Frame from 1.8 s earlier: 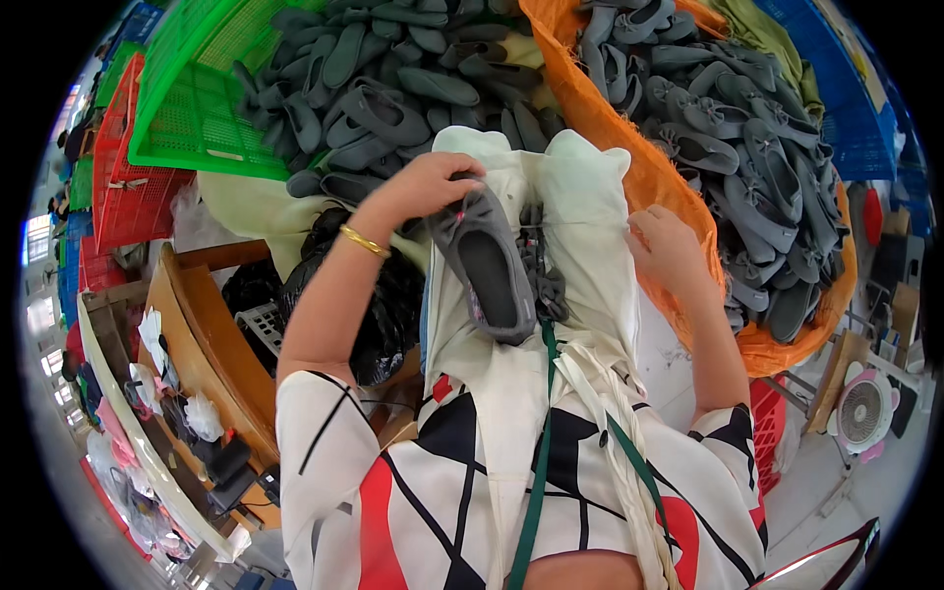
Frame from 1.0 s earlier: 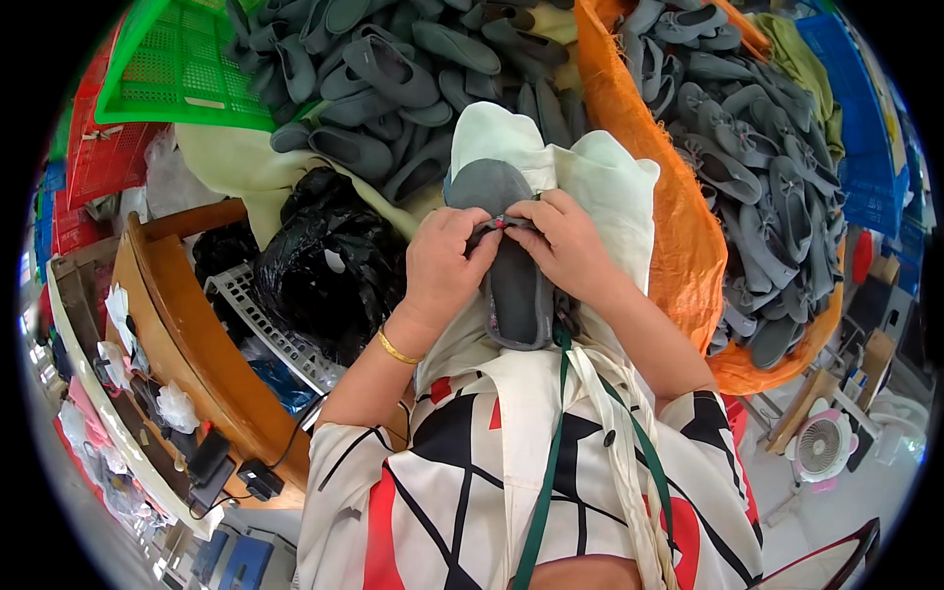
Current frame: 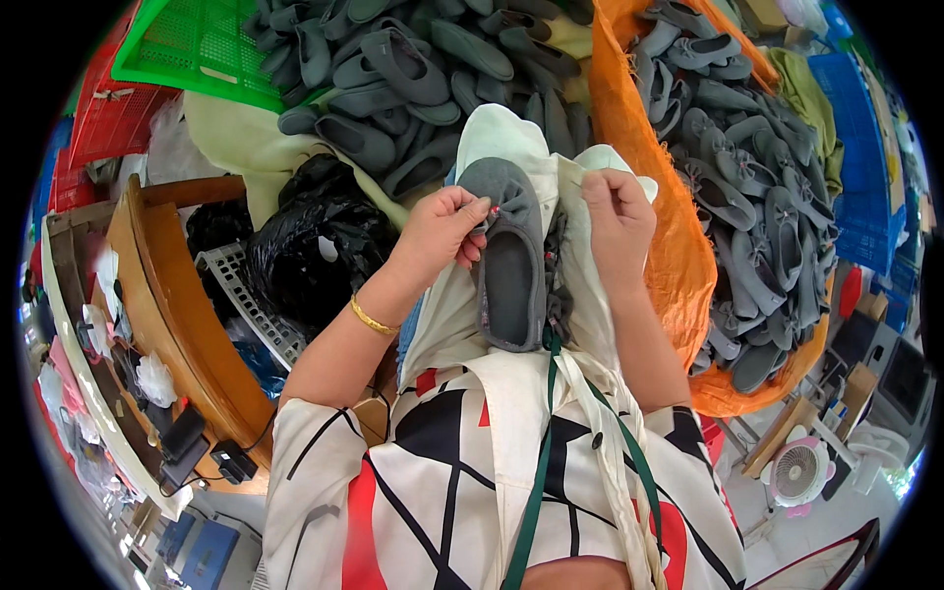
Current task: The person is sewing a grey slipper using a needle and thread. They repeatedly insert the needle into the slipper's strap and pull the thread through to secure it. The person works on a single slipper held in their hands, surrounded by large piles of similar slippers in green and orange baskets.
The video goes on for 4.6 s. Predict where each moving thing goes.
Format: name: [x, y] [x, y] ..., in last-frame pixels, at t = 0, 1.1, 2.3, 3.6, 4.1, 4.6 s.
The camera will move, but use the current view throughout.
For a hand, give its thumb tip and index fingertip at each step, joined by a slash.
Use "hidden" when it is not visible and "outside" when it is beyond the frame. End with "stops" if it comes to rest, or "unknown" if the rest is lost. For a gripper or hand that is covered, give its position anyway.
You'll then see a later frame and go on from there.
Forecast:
left hand: [488, 201]/[484, 216] [532, 231]/[487, 211] [495, 210]/[464, 209] [475, 209]/[475, 216] [475, 205]/[476, 212] [479, 203]/[481, 211]
right hand: [597, 171]/[587, 192] [649, 290]/[647, 282] [510, 246]/[509, 242] [496, 233]/[501, 227] [508, 236]/[509, 231] [507, 230]/[508, 226]

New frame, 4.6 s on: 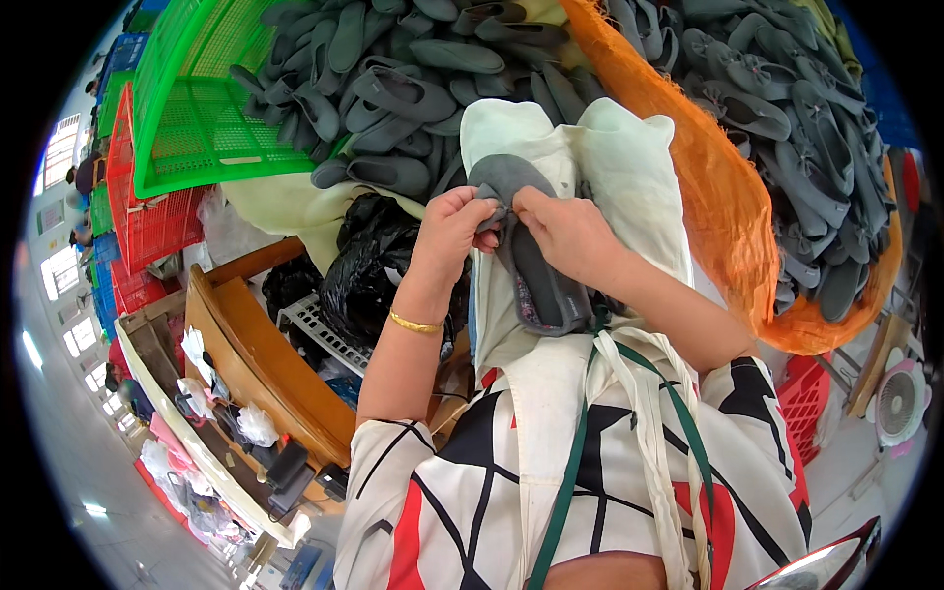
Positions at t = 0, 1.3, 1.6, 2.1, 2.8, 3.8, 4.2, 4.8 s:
grey slipper with bow: [529, 248] [534, 262] [535, 259] [534, 248] [533, 258] [533, 244] [513, 258] [571, 314]
sewing needle with thread: hidden hidden [515, 117] [523, 119] [533, 122] [521, 94] [514, 195] [679, 281]
left hand: [492, 198]/[497, 205] [495, 199]/[495, 202] [500, 198]/[499, 204] [501, 201]/[496, 203] [508, 220]/[487, 190] [503, 213]/[490, 186] [492, 198]/[500, 170] [569, 258]/[583, 236]
right hand: [526, 215]/[527, 210] [497, 196]/[503, 192] [486, 129]/[497, 133] [761, 74]/[758, 85] [519, 157]/[527, 155] [516, 125]/[523, 128] [532, 129]/[533, 169] [656, 270]/[649, 264]

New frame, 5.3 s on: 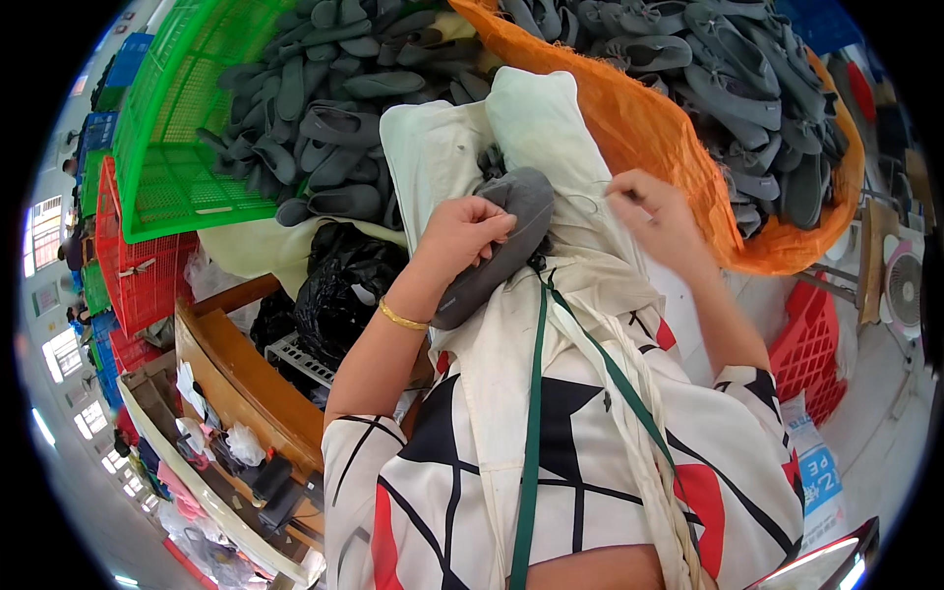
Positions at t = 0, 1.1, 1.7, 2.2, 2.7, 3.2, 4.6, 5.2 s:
grey slipper with bow: [499, 248] [487, 256] [501, 239] [500, 244] [506, 226] [510, 236] [496, 240] [492, 243]
sewing needle with thread: [608, 193] [496, 193] [637, 160] [709, 159] hidden hidden [656, 130] hidden
left hand: [509, 218]/[504, 231] [485, 218]/[485, 224] [499, 217]/[476, 225] [498, 208]/[483, 187] [519, 227]/[507, 235] [498, 231]/[494, 236] [491, 207]/[486, 203] [488, 197]/[482, 196]
right hand: [611, 203]/[607, 197] [519, 184]/[517, 185] [665, 147]/[665, 157] [718, 147]/[720, 146] [547, 240]/[553, 230] [530, 217]/[523, 210] [668, 123]/[665, 127] [607, 126]/[601, 120]

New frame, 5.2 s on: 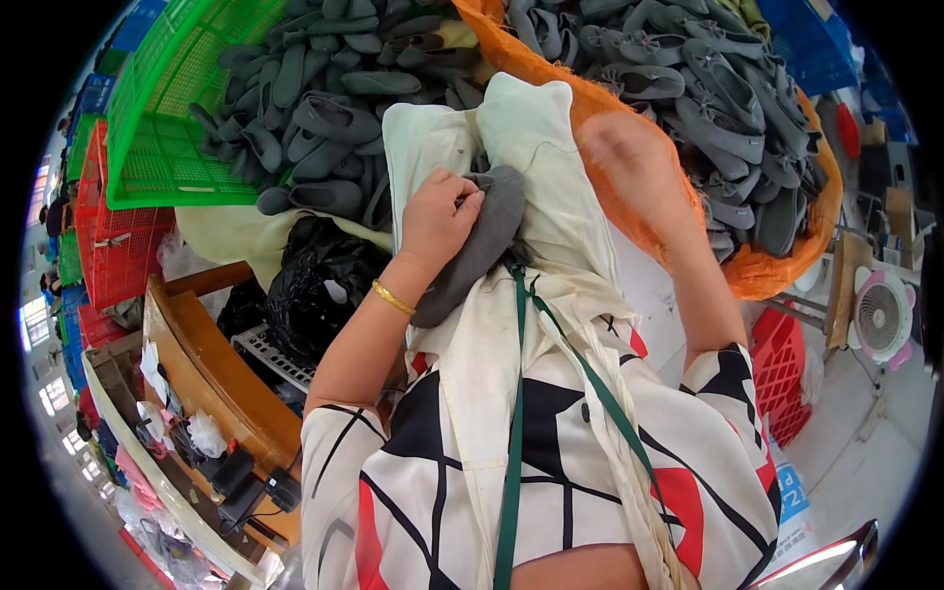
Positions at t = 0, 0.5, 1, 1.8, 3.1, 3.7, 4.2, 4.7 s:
grey slipper with bow: [478, 243] [474, 249] [485, 225] [485, 234] [479, 226] [485, 228] [481, 216] [473, 223]
small metal scissors: hidden hidden hidden [520, 182] [510, 182] [523, 267] stops
left hand: [479, 198]/[473, 197] [483, 194]/[477, 197] [489, 177]/[486, 176] [479, 193]/[481, 195] [468, 185]/[473, 186] [493, 243]/[492, 234] [483, 243]/[491, 228] [482, 233]/[481, 229]
right hand: [603, 141]/[598, 135] [514, 219]/[521, 204] [534, 251]/[542, 239] [503, 192]/[511, 185] [524, 224]/[525, 206] [649, 158]/[645, 159] [554, 186]/[554, 196] [537, 203]/[542, 219]

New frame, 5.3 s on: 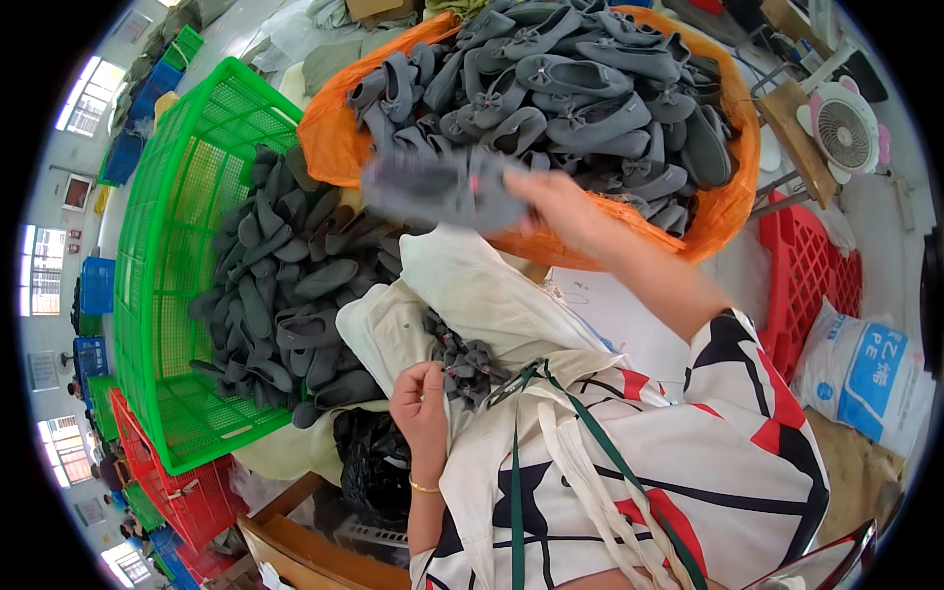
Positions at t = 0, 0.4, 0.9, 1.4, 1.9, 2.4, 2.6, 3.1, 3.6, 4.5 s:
grey fabric bow: hidden hidden hidden [414, 365] [446, 380] [447, 396] [455, 399] [459, 404] [469, 407] [481, 411]
sewing needle with thread: hidden [514, 220] [508, 277] [449, 345] [454, 370] [460, 337] [454, 393] [460, 396] [468, 398] [482, 400]
left hand: [436, 372]/[437, 369] [433, 372]/[432, 373] [424, 329]/[422, 327] [401, 372]/[399, 374] [444, 388]/[435, 373] [450, 404]/[436, 392] [452, 404]/[440, 395] [455, 410]/[444, 402] [467, 414]/[455, 404] [479, 420]/[470, 409]
right hand: [506, 177]/[506, 207] [520, 209]/[515, 225] [514, 269]/[513, 285] [453, 348]/[454, 335] [461, 372]/[468, 366] [468, 342]/[460, 341] [472, 383]/[463, 383] [478, 390]/[468, 392] [481, 396]/[474, 397] [499, 398]/[490, 404]

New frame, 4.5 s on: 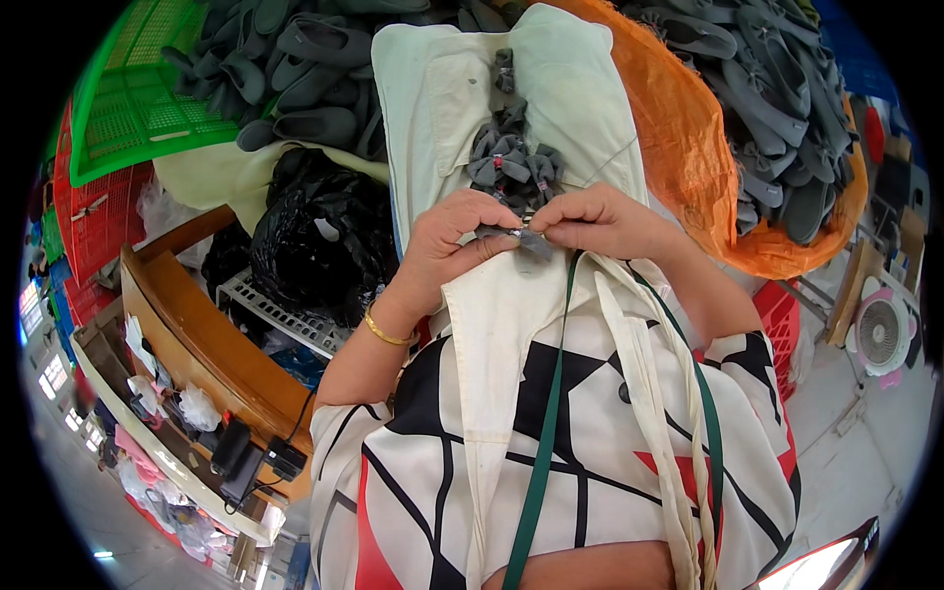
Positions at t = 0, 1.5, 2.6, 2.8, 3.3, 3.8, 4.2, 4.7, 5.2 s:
grey fabric bow: [521, 237] [527, 253] [528, 258] [528, 260] [530, 259] [522, 231] [504, 200] [496, 169] [521, 129]
sewing needle with thread: [528, 226] [532, 244] [534, 249] [533, 250] [535, 248] [527, 221] [514, 190] [702, 106] [535, 126]
left hand: [513, 246]/[515, 228] [520, 259]/[524, 242] [523, 263]/[527, 247] [521, 266]/[526, 249] [523, 266]/[527, 248] [530, 250]/[529, 233] [519, 207]/[516, 196] [491, 180]/[484, 168] [517, 136]/[513, 128]
right hand: [551, 237]/[533, 235] [554, 247]/[539, 250] [554, 250]/[541, 255] [552, 252]/[541, 259] [544, 252]/[538, 249] [528, 231]/[516, 210] [529, 209]/[531, 201] [765, 83]/[754, 90] [544, 146]/[539, 117]

